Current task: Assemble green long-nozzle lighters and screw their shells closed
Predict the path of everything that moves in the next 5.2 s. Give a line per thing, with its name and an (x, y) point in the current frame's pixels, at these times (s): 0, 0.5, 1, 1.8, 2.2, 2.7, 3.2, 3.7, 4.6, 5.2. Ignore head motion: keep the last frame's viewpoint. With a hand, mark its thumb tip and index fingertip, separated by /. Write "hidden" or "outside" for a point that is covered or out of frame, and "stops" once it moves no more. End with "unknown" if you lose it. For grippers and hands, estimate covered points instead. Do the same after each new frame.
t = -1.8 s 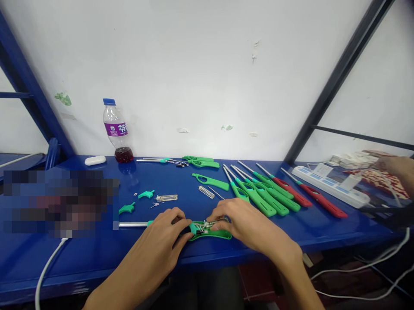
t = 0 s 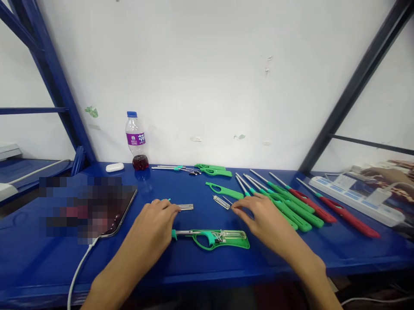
green lighter shell half: (226, 191) (226, 191) (226, 191) (223, 190) (230, 189) (248, 222) (224, 227) (223, 236) stops
left hand: (173, 212)/(181, 215) (170, 212)/(172, 220) (172, 210)/(173, 216) (176, 210)/(176, 211) (173, 206)/(175, 210) (185, 209)/(187, 212) (193, 216)/(198, 208) (190, 232)/(194, 231) (190, 234)/(194, 234) (189, 231)/(192, 241)
right hand: (235, 209)/(230, 212) (241, 208)/(235, 210) (241, 205)/(233, 208) (238, 197)/(223, 188) (239, 199)/(229, 180) (262, 231)/(236, 200) (235, 242)/(224, 221) (231, 242)/(222, 228) (230, 247)/(224, 231) (231, 245)/(225, 234)

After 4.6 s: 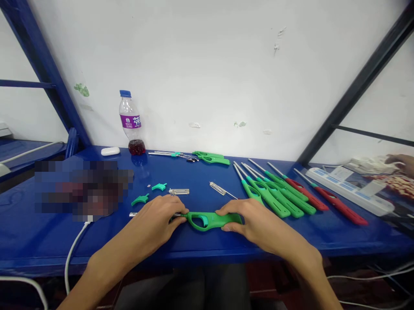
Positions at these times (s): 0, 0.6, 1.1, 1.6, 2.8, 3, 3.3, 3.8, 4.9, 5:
green long-nozzle lighter: (196, 221) (196, 220) (195, 220) (205, 208) (198, 216) (201, 218) (207, 223) (203, 221) (215, 202) (233, 186)
green lighter shell half: (216, 220) (215, 220) (214, 220) (226, 210) (227, 220) (230, 222) (237, 227) (232, 226) (241, 209) (255, 197)
left hand: (184, 216)/(188, 216) (183, 213)/(186, 222) (174, 214)/(185, 220) (180, 203)/(189, 187) (168, 207)/(190, 204) (171, 208)/(193, 204) (175, 214)/(199, 208) (175, 214)/(200, 205) (186, 201)/(199, 176) (187, 202)/(200, 178)
right hand: (223, 228)/(217, 214) (223, 226)/(218, 217) (218, 227)/(218, 221) (223, 216)/(221, 205) (219, 235)/(211, 209) (220, 235)/(213, 216) (228, 236)/(220, 216) (219, 246)/(213, 215) (261, 237)/(223, 180) (269, 223)/(237, 172)

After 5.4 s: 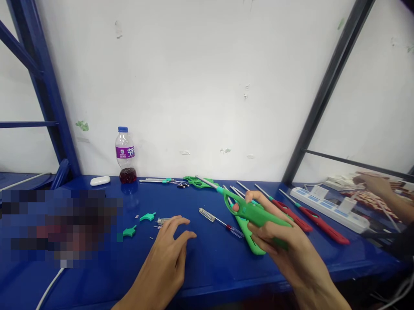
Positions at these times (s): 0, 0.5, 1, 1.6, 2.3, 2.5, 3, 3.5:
green long-nozzle lighter: (233, 201) (241, 193) (235, 197) (224, 235) (186, 246) (163, 220) (179, 256) (178, 259)
green lighter shell half: (254, 214) (259, 207) (253, 209) (253, 251) (206, 252) (183, 219) (200, 262) (200, 262)
left hand: (181, 242)/(196, 238) (185, 243)/(200, 245) (186, 243)/(204, 244) (190, 281)/(183, 209) (178, 253)/(190, 236) (163, 226)/(167, 213) (170, 262)/(188, 253) (150, 231)/(154, 233)
right hand: (255, 232)/(245, 203) (259, 227)/(251, 194) (253, 227)/(249, 196) (251, 265)/(231, 249) (225, 220)/(219, 217) (224, 222)/(217, 219) (225, 220)/(214, 222) (219, 219)/(210, 213)

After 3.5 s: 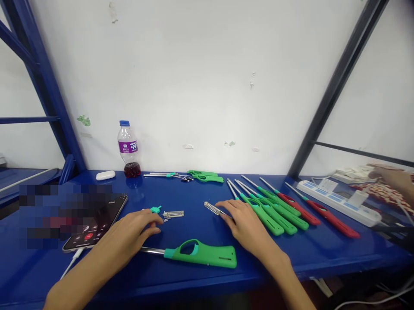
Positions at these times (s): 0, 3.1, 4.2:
green long-nozzle lighter: (184, 251) (197, 244) (189, 247)
small red-handled screwdriver: (228, 218) (311, 214) (285, 230)
left hand: (156, 224)/(160, 226) (229, 248)/(238, 246) (231, 246)/(239, 233)
right hand: (225, 213)/(215, 207) (338, 206)/(316, 213) (278, 220)/(266, 240)

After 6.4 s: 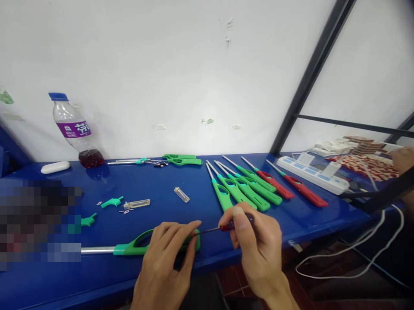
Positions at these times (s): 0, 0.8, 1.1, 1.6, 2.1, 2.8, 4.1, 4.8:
small red-handled screwdriver: (225, 227) (222, 228) (219, 229) (218, 229) (218, 228) (201, 208) (200, 207) (195, 215)
left hand: (192, 235)/(204, 225) (192, 235)/(202, 222) (192, 234)/(202, 221) (190, 235)/(195, 211) (190, 232)/(196, 211) (186, 230)/(199, 224) (192, 238)/(198, 227) (193, 230)/(199, 241)
right hand: (235, 210)/(221, 231) (229, 215)/(218, 233) (226, 217)/(215, 234) (224, 219)/(215, 235) (223, 219)/(215, 234) (182, 199)/(209, 219) (176, 196)/(207, 209) (199, 194)/(184, 204)

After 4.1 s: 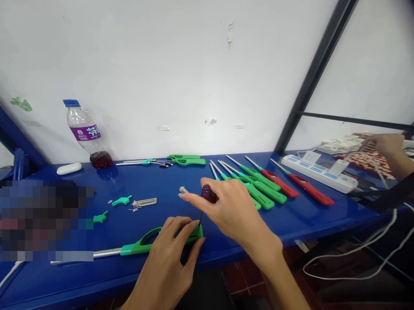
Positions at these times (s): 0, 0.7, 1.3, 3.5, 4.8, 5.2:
green long-nozzle lighter: (146, 243) (145, 242) (136, 255) (138, 242) (135, 245) (136, 245)
small red-handled screwdriver: (204, 205) (198, 212) (203, 213) (198, 200) (194, 202) (192, 204)
left hand: (196, 235)/(202, 224) (197, 227)/(203, 237) (174, 247)/(188, 229) (179, 238)/(182, 225) (176, 237)/(184, 228) (176, 238)/(186, 226)
right hand: (180, 194)/(210, 207) (202, 192)/(188, 201) (199, 199)/(211, 205) (193, 198)/(184, 193) (184, 201)/(180, 192) (185, 197)/(180, 196)

